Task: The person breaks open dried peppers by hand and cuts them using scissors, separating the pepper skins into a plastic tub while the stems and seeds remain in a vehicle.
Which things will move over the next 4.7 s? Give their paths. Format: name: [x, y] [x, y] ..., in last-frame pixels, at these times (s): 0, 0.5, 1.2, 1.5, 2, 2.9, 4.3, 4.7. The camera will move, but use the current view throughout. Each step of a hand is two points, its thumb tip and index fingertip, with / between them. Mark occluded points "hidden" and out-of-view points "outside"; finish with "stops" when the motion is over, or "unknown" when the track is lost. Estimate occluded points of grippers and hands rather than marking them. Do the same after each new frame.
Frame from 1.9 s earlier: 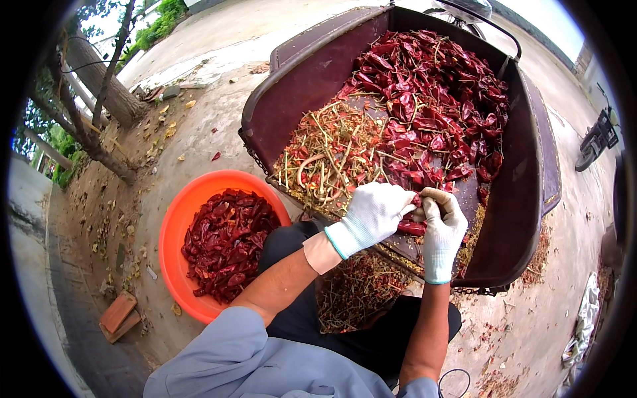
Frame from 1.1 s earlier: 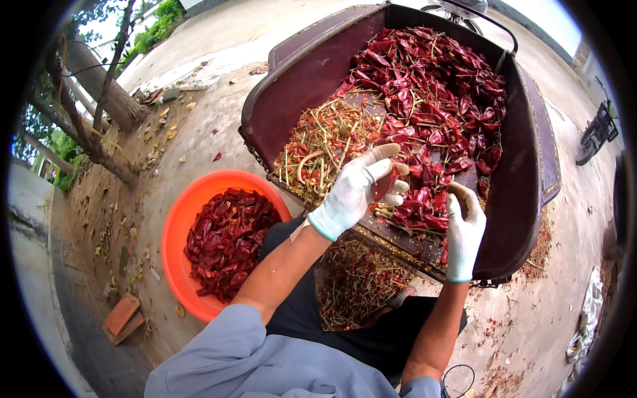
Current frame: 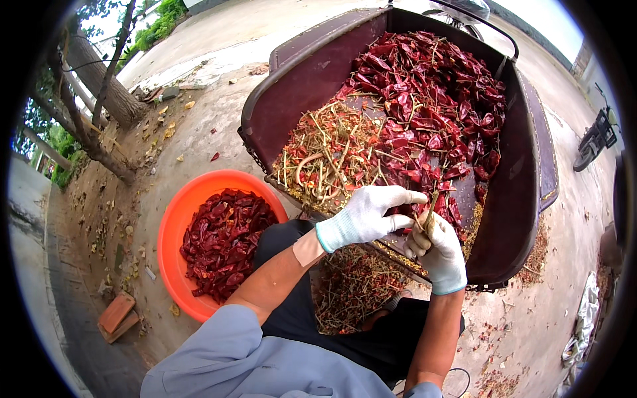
dried pepper with long stem: [426, 215] [417, 213] [426, 206] [421, 210] [411, 207] hidden hidden hidden
small dried red pepper: hidden hidden hidden hidden hidden [420, 212] [397, 191] [392, 186]
left hand: [407, 220]/[423, 195] [405, 214]/[402, 208] [411, 215]/[410, 206] [405, 218]/[406, 208] [407, 210]/[406, 203] [413, 201]/[406, 193] [401, 200]/[410, 196] [394, 198]/[404, 186]
right hand: [435, 219]/[420, 226] [411, 218]/[418, 202] [434, 204]/[431, 196] [410, 211]/[413, 218] [453, 201]/[439, 207] [419, 215]/[427, 207] [444, 212]/[442, 205] [423, 230]/[428, 224]

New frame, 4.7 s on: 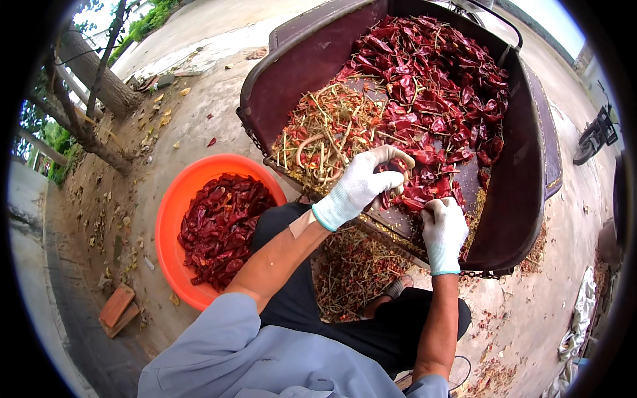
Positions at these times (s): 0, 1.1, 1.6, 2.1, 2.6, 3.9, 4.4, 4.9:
dried red pepper piece: [426, 211] [410, 199] [410, 207] [434, 200] [409, 191] hidden hidden hidden
handful of dried red peppers: hidden hidden hidden hidden hidden [458, 197] [441, 193] [427, 188]
left hand: [398, 180]/[408, 168] [408, 205]/[409, 195] [408, 213]/[406, 202] [417, 196]/[415, 185] [413, 197]/[416, 176] [429, 181]/[424, 170] [417, 176]/[415, 169] [396, 142]/[403, 147]
right hand: [426, 213]/[431, 207] [419, 200]/[415, 209] [419, 202]/[421, 209] [450, 193]/[443, 192] [416, 197]/[421, 186] [467, 191]/[466, 178] [434, 193]/[442, 174] [431, 191]/[425, 186]

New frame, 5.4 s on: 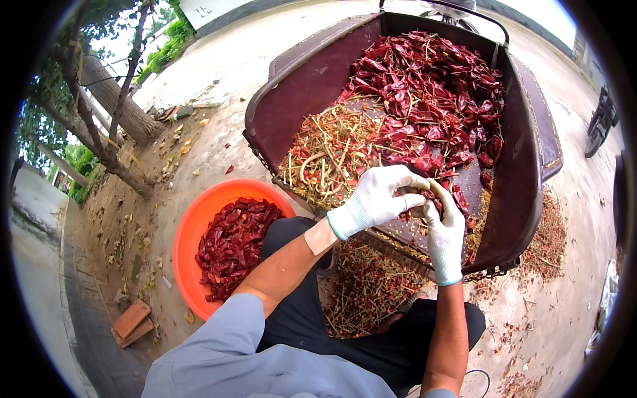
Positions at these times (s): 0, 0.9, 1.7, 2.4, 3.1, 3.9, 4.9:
scissors with tan handles: [324, 163] [324, 163] [324, 163] [324, 163] [324, 163] [324, 163] [354, 146]
left hand: [420, 199]/[425, 182] [423, 198]/[420, 191] [424, 193]/[420, 188] [364, 156]/[363, 152] [324, 157]/[317, 149] [328, 115]/[326, 109] [351, 167]/[356, 145]
right hand: [428, 201]/[430, 182] [430, 199]/[431, 182] [441, 200]/[440, 185] [437, 199]/[431, 189] [437, 197]/[431, 187] [433, 197]/[427, 187] [429, 194]/[424, 184]

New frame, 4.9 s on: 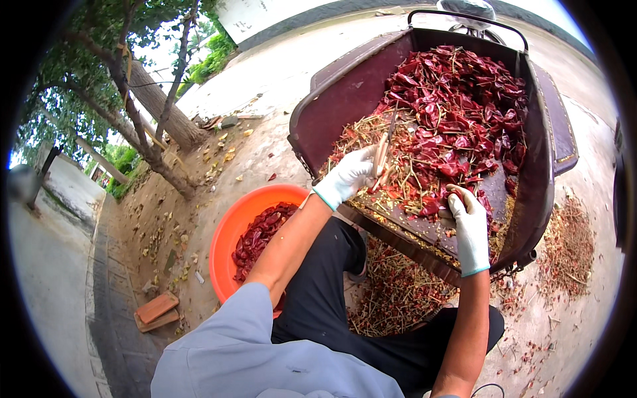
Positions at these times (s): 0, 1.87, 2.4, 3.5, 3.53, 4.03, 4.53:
scissors with tan handles: [384, 151] [424, 204] [422, 202] [434, 212] [433, 210] [436, 216] [430, 213]
handful of dried red peppers: [453, 199] [468, 211] [456, 206] [457, 218] [457, 218] [459, 226] [461, 222]
left hand: [381, 170]/[387, 152] [427, 214]/[434, 193] [435, 208]/[433, 197] [421, 225]/[437, 195] [421, 224]/[436, 194] [422, 225]/[435, 205] [431, 215]/[429, 208]
right hand: [452, 196]/[448, 187] [462, 205]/[459, 200] [451, 210]/[450, 202] [454, 209]/[455, 206] [453, 209]/[454, 206] [455, 214]/[457, 210] [458, 205]/[458, 207]

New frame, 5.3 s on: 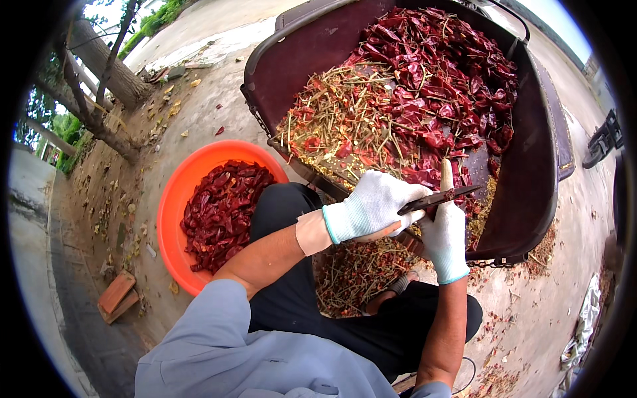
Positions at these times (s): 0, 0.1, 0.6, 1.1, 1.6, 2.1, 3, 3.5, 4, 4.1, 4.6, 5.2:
scissors with tan handles: [415, 205] [413, 203] [400, 179] [414, 191] [414, 194] [354, 133] [348, 121] stops
handful of dried red peppers: [432, 211] [430, 211] [436, 199] [435, 211] [430, 211] [465, 188] [451, 198] [438, 194] [437, 182] [438, 184] [425, 200] [471, 191]
left hand: [419, 214]/[423, 196] [419, 213]/[418, 198] [417, 189]/[416, 169] [406, 196]/[429, 173] [401, 200]/[418, 181] [363, 136]/[345, 130] [390, 150]/[391, 140] [400, 150]/[399, 143] [426, 182]/[424, 172] [425, 185]/[426, 175] [426, 187]/[428, 180] [415, 173]/[407, 162]
right hand: [423, 213]/[447, 161] [421, 214]/[440, 163] [438, 194]/[432, 190] [432, 205]/[427, 188] [433, 198]/[426, 193] [472, 188]/[462, 177] [458, 186]/[454, 181] [432, 191]/[428, 180] [426, 181]/[433, 170] [428, 184]/[436, 173] [421, 199]/[420, 190] [471, 186]/[469, 173]

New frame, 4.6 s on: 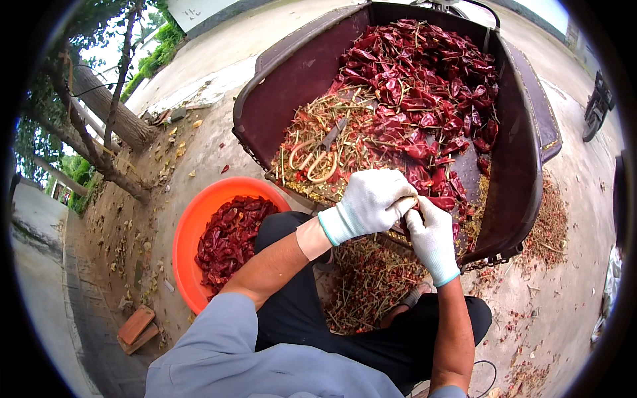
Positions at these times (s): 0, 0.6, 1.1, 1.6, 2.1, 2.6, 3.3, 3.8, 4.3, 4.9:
handful of dried red peppers: [414, 211] [457, 195] [441, 201] [433, 200] [424, 209] [412, 216] [427, 218] [442, 197] [431, 211] [373, 249]
broad dried red pepper: hidden hidden [421, 172] [418, 194] [417, 200] hidden hidden hidden hidden hidden
left hand: [411, 199]/[412, 192] [402, 187]/[394, 178] [409, 183]/[402, 178] [409, 209]/[411, 202] [413, 198]/[409, 193] [367, 135]/[374, 135] [434, 186]/[427, 179] [424, 199]/[426, 192] [419, 201]/[419, 191] [382, 141]/[386, 133]
right hand: [410, 210]/[409, 202] [456, 189]/[453, 177] [434, 194]/[432, 189] [420, 196]/[428, 183] [420, 209]/[423, 192] [397, 224]/[395, 215] [414, 227]/[411, 223] [430, 193]/[436, 183] [422, 205]/[424, 197] [366, 249]/[364, 250]

